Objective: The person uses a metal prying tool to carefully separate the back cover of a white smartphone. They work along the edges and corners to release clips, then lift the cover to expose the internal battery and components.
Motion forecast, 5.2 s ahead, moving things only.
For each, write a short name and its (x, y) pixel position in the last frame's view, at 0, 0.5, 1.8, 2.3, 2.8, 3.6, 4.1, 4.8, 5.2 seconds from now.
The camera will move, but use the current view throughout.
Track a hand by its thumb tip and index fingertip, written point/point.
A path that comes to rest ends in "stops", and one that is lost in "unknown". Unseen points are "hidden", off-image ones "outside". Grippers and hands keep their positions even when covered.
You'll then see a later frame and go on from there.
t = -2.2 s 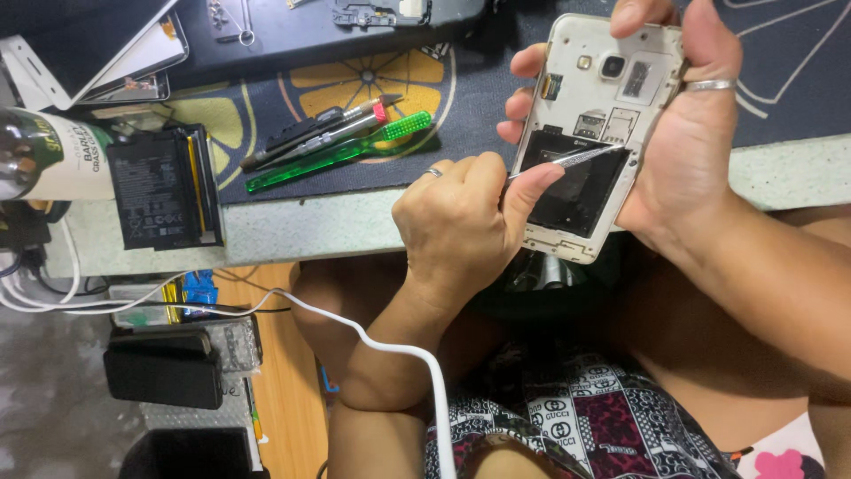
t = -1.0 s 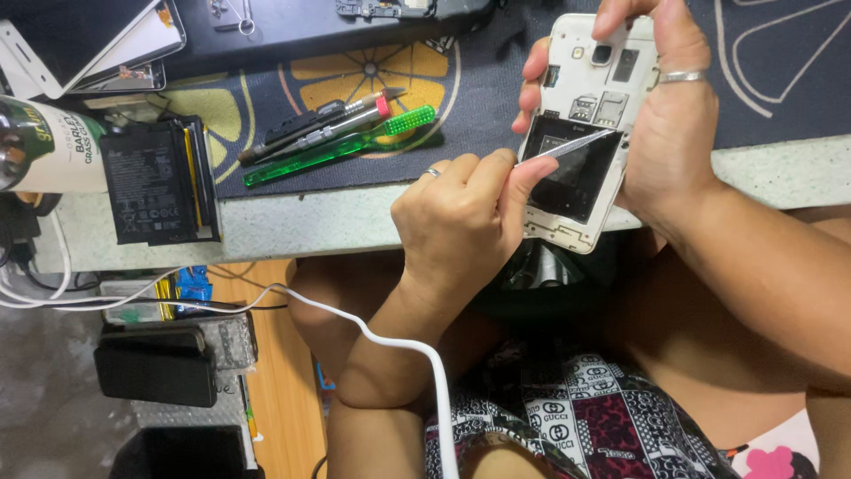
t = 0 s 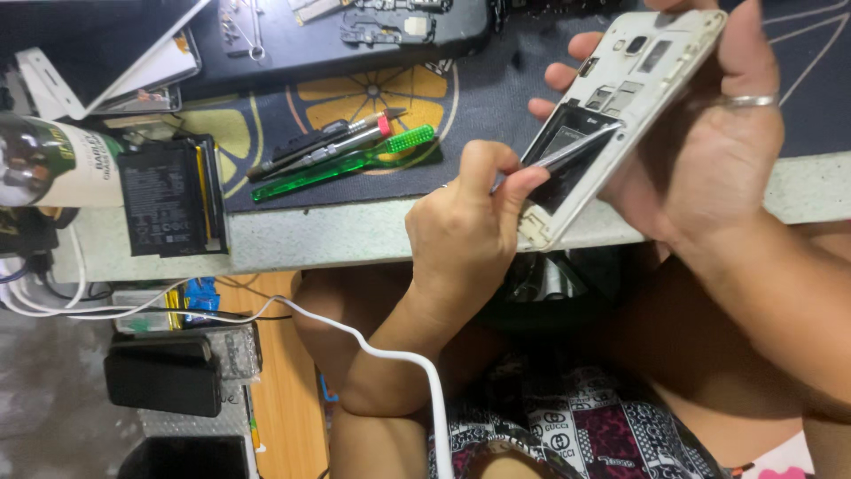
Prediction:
metal prying tool: (565, 152) (552, 142) (550, 142) (555, 142) (557, 145) (555, 150) (557, 144) (552, 144) (567, 154)
left hand: (538, 166)/(508, 166) (519, 161)/(496, 163) (520, 163)/(500, 174) (523, 166)/(501, 176) (525, 166)/(500, 178) (528, 172)/(502, 176) (524, 168)/(506, 176) (519, 165)/(504, 176) (536, 173)/(515, 172)
right hand: (772, 42)/(656, 53) (749, 30)/(655, 18) (663, 99)/outside (668, 103)/outside (671, 103)/outside (667, 116)/outside (657, 98)/outside (656, 94)/(635, 11) (797, 41)/(615, 2)

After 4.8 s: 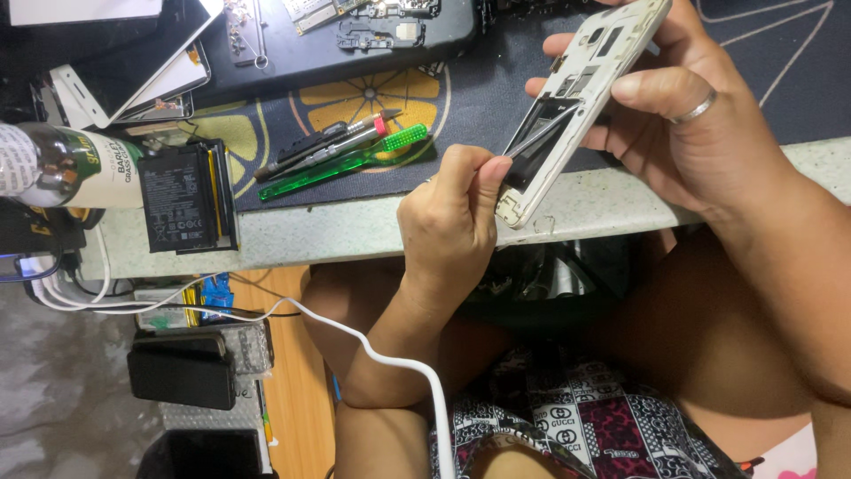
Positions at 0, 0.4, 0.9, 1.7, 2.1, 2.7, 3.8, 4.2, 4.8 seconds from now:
white smartphone with open back: (577, 106) (583, 110) (571, 143) (558, 147) (558, 151) (535, 113) (529, 86) (528, 78) (524, 89)
metal prying tool: (535, 137) (548, 146) (536, 164) (535, 160) (521, 165) (506, 138) (507, 118) (516, 110) (525, 111)
left hand: (504, 158)/(492, 169) (519, 164)/(500, 164) (510, 164)/(470, 186) (515, 167)/(467, 203) (519, 173)/(466, 208) (492, 150)/(471, 187) (487, 149)/(473, 152) (490, 151)/(478, 149) (505, 157)/(493, 178)
right hand: (623, 85)/(603, 10) (735, 27)/(584, 3) (675, 29)/(565, 23) (651, 1)/(519, 28) outside/(498, 54) (613, 86)/(502, 81) (553, 122)/(554, 99) (544, 117)/(561, 89) (534, 128)/(570, 88)

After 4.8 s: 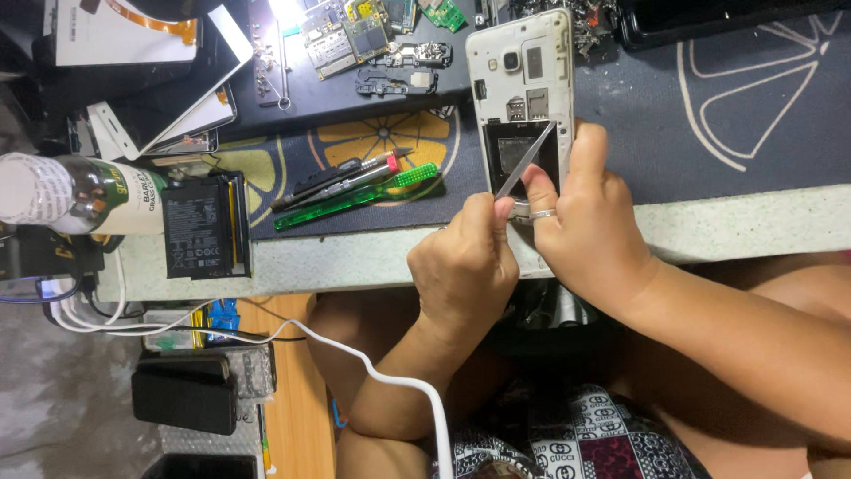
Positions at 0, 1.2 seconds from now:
white smartphone with open back: (524, 140) (589, 173)
metal prying tool: (524, 161) (556, 207)
left hand: (505, 202)/(493, 220) (531, 228)/(493, 218)
right hand: (533, 175)/(566, 142) (752, 49)/(619, 83)

